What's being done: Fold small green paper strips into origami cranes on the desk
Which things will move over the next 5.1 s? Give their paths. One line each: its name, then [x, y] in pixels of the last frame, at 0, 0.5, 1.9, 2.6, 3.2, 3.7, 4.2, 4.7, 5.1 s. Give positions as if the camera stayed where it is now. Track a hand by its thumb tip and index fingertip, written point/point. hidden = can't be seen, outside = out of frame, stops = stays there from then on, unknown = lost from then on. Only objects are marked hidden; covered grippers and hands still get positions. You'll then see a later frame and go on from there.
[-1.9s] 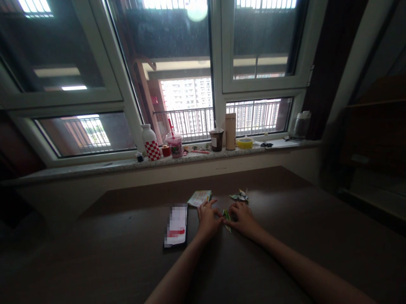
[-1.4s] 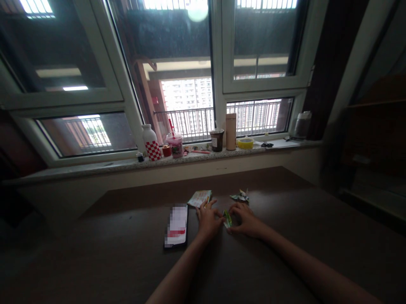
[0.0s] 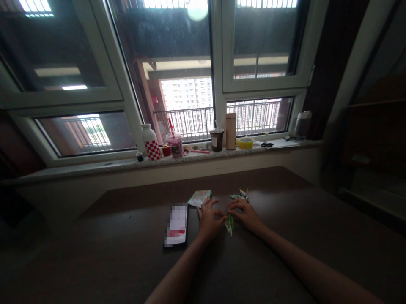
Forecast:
left hand: [226, 219]/[226, 218] [227, 219]/[227, 218] [222, 211]/[224, 210] [223, 217]/[223, 218] [225, 217]/[224, 217] [222, 220]/[225, 218] [224, 222]/[225, 218] [229, 229]/[227, 218] [226, 229]/[224, 218]
right hand: [227, 210]/[228, 211] [229, 209]/[230, 212] [227, 218]/[229, 218] [229, 217]/[231, 220] [226, 217]/[228, 215] [229, 218]/[227, 216] [230, 221]/[227, 218] [230, 224]/[228, 217] [230, 228]/[227, 218]

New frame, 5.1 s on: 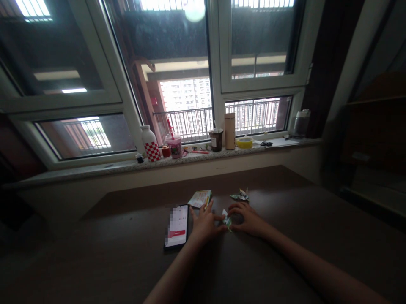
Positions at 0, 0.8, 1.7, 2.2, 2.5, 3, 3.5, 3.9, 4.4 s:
left hand: [227, 229]/[225, 218] [223, 220]/[225, 217] [223, 217]/[224, 216] [225, 216]/[224, 216] [227, 217]/[225, 216] [224, 219]/[224, 216] stops
right hand: [230, 228]/[228, 218] [231, 223]/[229, 219] [230, 216]/[228, 214] [228, 215]/[228, 214] [227, 216]/[228, 214] [231, 216]/[228, 213] [233, 218]/[230, 217] stops

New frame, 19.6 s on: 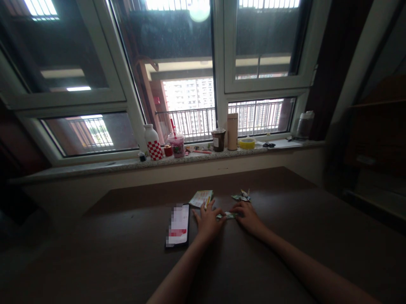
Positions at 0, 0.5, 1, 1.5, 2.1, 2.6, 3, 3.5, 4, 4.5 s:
right hand: [235, 216]/[229, 212] [231, 219]/[232, 218] [232, 217]/[227, 217] [234, 216]/[226, 216] [229, 216]/[227, 216] [228, 213]/[228, 212] stops

